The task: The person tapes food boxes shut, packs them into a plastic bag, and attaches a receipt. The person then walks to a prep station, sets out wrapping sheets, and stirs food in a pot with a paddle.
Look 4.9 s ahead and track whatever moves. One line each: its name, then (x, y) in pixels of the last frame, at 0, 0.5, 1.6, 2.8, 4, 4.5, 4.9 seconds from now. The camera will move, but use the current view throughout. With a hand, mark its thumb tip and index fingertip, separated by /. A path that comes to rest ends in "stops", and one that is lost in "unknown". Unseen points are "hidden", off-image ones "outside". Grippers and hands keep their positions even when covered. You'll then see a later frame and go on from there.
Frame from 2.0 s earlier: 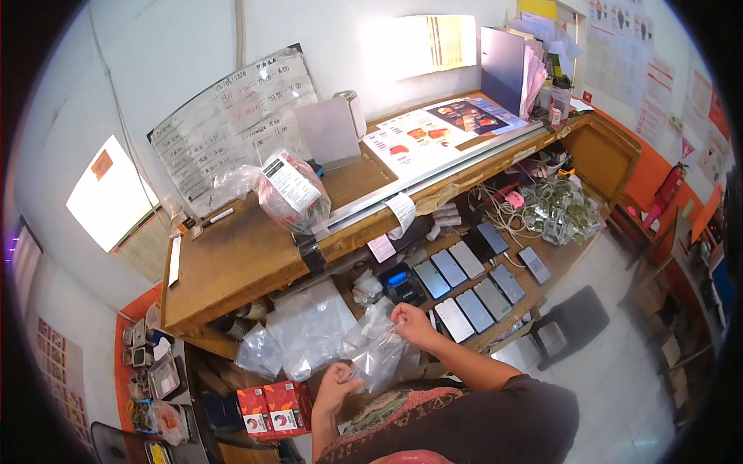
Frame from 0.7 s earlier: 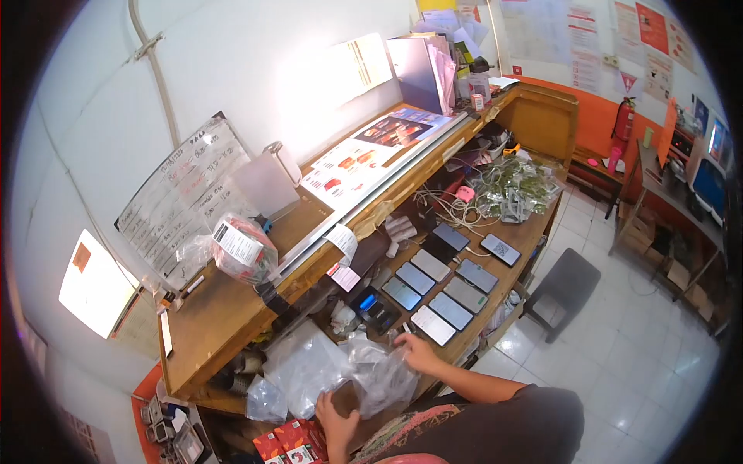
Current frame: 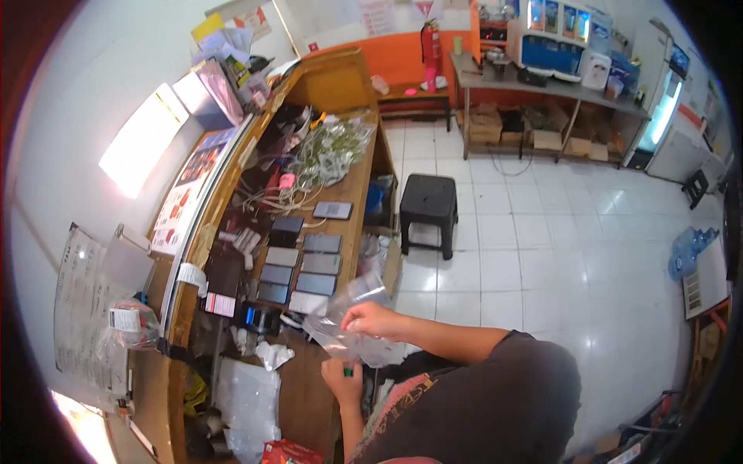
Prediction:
large clear plastic bag: (358, 325) (423, 354) (596, 236) (630, 280) (681, 315) (688, 280) (690, 221)
left hand: (355, 363)/(348, 365) (395, 374)/(385, 373) (557, 217)/(559, 217) (628, 257)/(627, 256) (691, 315)/(686, 318) (688, 272)/(689, 273) (693, 206)/(695, 196)
right hand: (350, 329)/(345, 330) (419, 333)/(420, 331) (629, 250)/(629, 252) (634, 310)/(629, 312) (686, 319)/(684, 332) (694, 285)/(693, 289) (695, 224)/(696, 228)

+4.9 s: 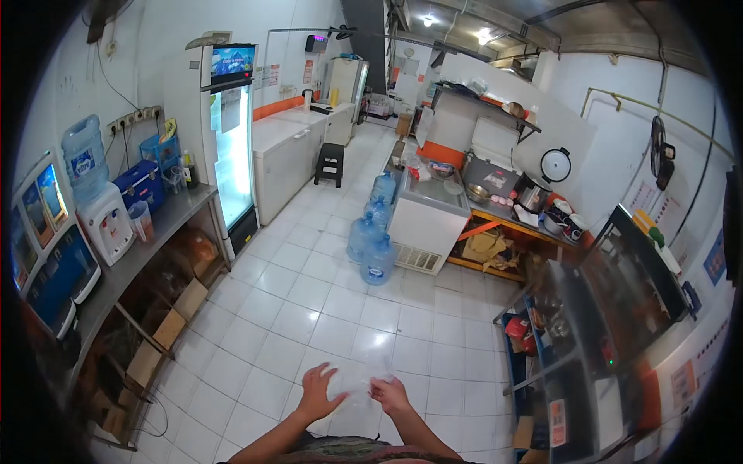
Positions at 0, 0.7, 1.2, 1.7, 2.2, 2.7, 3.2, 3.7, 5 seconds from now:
large clear plastic bag: (360, 389) (266, 393) (213, 392) outside outside hidden hidden hidden hidden
left hand: (346, 392)/(333, 368) (261, 377)/(263, 374) (203, 390)/(203, 378) unknown
right hand: (374, 378)/(379, 378) (261, 365)/(266, 359) (201, 373)/(201, 369) unknown

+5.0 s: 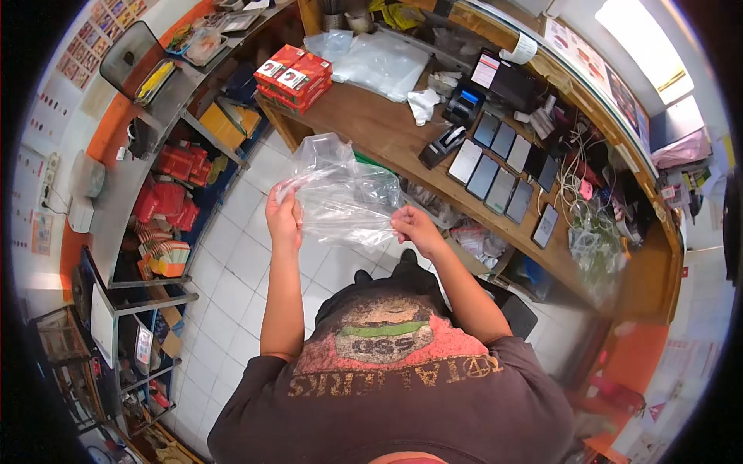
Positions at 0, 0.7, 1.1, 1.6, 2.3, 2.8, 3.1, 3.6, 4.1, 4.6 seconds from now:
large clear plastic bag: (342, 197) (356, 221) (350, 214) (374, 198) (372, 175) (349, 227) (356, 159) (348, 120) (327, 108) (344, 109)
left hand: (292, 189)/(291, 181) (353, 274)/(368, 258) (314, 249)/(307, 240) (306, 195)/(303, 187) (257, 212)/(246, 196) (287, 237)/(290, 231) (302, 129)/(304, 126) (317, 98)/(304, 101) (294, 84)/(293, 97) (309, 113)/(295, 104)
right hand: (392, 222)/(394, 219) (376, 208)/(375, 209) (394, 183)/(393, 180) (440, 173)/(442, 168) (452, 179)/(465, 168) (411, 226)/(407, 217) (429, 175)/(422, 175) (359, 56)/(363, 60) (315, 65)/(320, 66) (319, 81)/(297, 60)

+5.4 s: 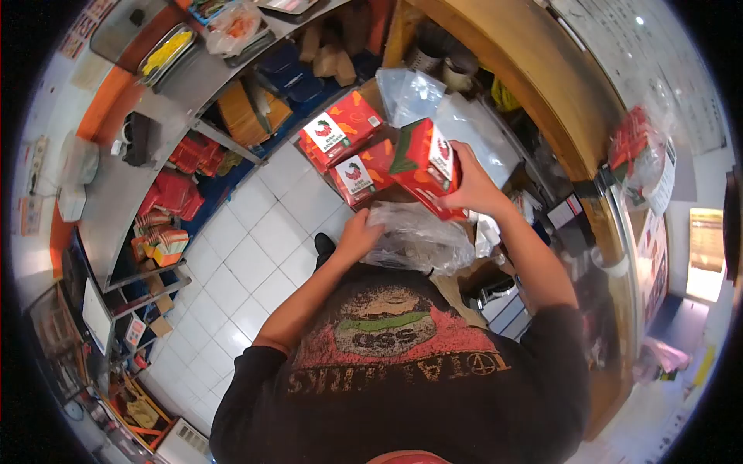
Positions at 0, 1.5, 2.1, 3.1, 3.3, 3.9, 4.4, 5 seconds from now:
large clear plastic bag: (418, 238) (415, 221) (415, 228) (416, 240) (410, 230) (427, 231) (407, 232) (438, 226)
red food box: (427, 166) (444, 221) (450, 234) (446, 242) (446, 242) (446, 242) (446, 242) hidden
red food box: (365, 172) (365, 172) (365, 172) (417, 171) (435, 247) (417, 227) (396, 216) (396, 216)
red food box: (341, 126) (341, 126) (341, 126) (341, 126) (341, 126) (341, 126) (338, 124) (439, 253)
left hand: (380, 223)/(376, 218) (371, 204)/(368, 199) (369, 216)/(368, 215) (371, 233)/(365, 230) (378, 219)/(373, 217) (385, 226)/(380, 221) (365, 225)/(359, 212) (409, 223)/(416, 218)
right hand: (437, 204)/(443, 145) (429, 219)/(455, 224) (424, 235)/(444, 234) (430, 208)/(436, 154) (440, 250)/(441, 211) (410, 222)/(430, 214) (350, 146)/(316, 115) (437, 251)/(438, 226)

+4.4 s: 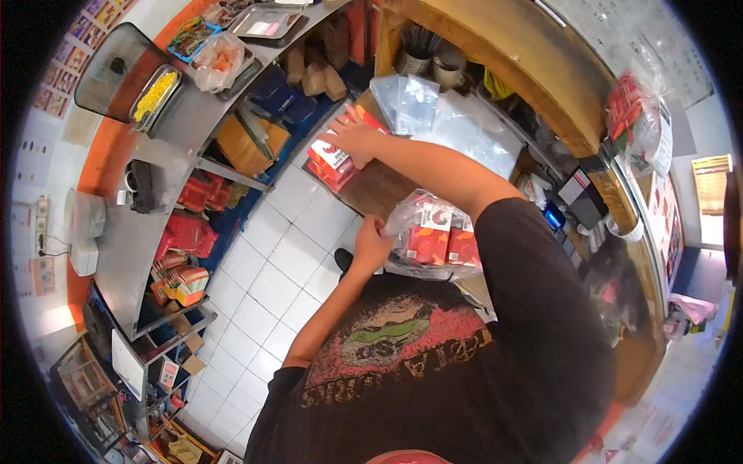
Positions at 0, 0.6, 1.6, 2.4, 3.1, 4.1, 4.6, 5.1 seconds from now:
large clear plastic bag: (430, 235) (460, 225) (454, 223) (455, 234) (472, 222) (466, 236) stops
red food box: (344, 142) (464, 250) (480, 237) stops
red food box: (331, 176) (331, 176) (343, 153) (453, 255) (432, 225) stops
crumpled clear plastic piece: hidden hidden hidden hidden hidden hidden (535, 232) (547, 258)
bundle of thin whitish plastic: (512, 215) (512, 215) (512, 215) (512, 215) (512, 215) (507, 220) (522, 221) (523, 229)
left hand: (389, 236)/(381, 224) (433, 227)/(438, 222) (400, 256)/(400, 238) (437, 252)/(432, 245) (448, 170)/(444, 163) (516, 208)/(514, 205) (519, 216)/(521, 210) (523, 213)/(521, 211)
right hand: (360, 162)/(322, 137) (464, 249)/(459, 225) (327, 150)/(380, 156) (446, 234)/(457, 225) (516, 227)/(524, 224) (528, 258)/(528, 254) (545, 246)/(548, 242) (543, 267)/(545, 263)

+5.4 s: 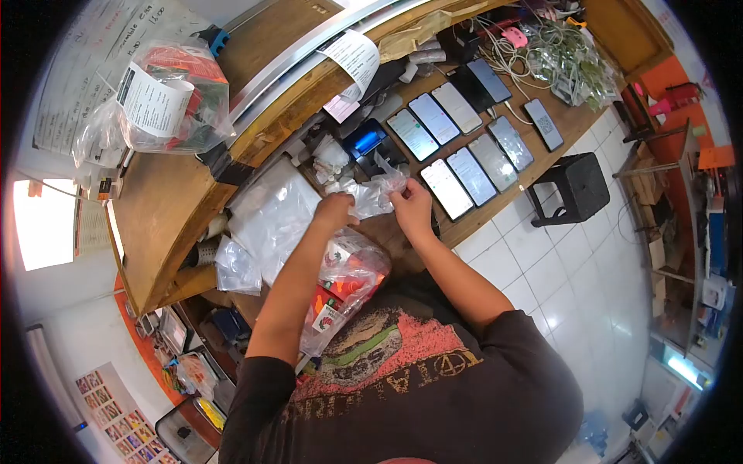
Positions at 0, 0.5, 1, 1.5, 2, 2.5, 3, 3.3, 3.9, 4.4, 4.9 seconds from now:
large clear plastic bag: (342, 284) (342, 284) (342, 284) (342, 284) (342, 284) (342, 284) (342, 284) (342, 284) (342, 284) (339, 284) (329, 275)
crumpled clear plastic piece: (389, 186) (413, 188) (377, 196) (423, 187) (422, 188) (410, 190) (427, 184) (456, 186) (439, 198) (365, 242) (295, 338)
bundle of thin whitish plastic: (362, 200) (369, 200) (366, 215) (370, 199) (363, 203) (359, 196) (362, 195) (362, 186) (387, 212) (370, 219) (351, 227)
left hand: (354, 217)/(351, 204) (353, 200)/(351, 199) (369, 188)/(369, 185) (364, 211)/(360, 203) (371, 216)/(369, 216) (346, 199)/(343, 195) (365, 196)/(357, 191) (367, 201)/(356, 203) (380, 209)/(383, 205) (355, 286)/(342, 261) (287, 341)/(279, 334)
right hand: (393, 193)/(393, 188) (415, 201)/(415, 196) (382, 205)/(380, 187) (428, 192)/(426, 182) (427, 192)/(427, 182) (419, 197)/(416, 186) (441, 185)/(439, 175) (471, 191)/(470, 181) (442, 217)/(445, 208) (377, 251)/(372, 240) (312, 324)/(296, 324)

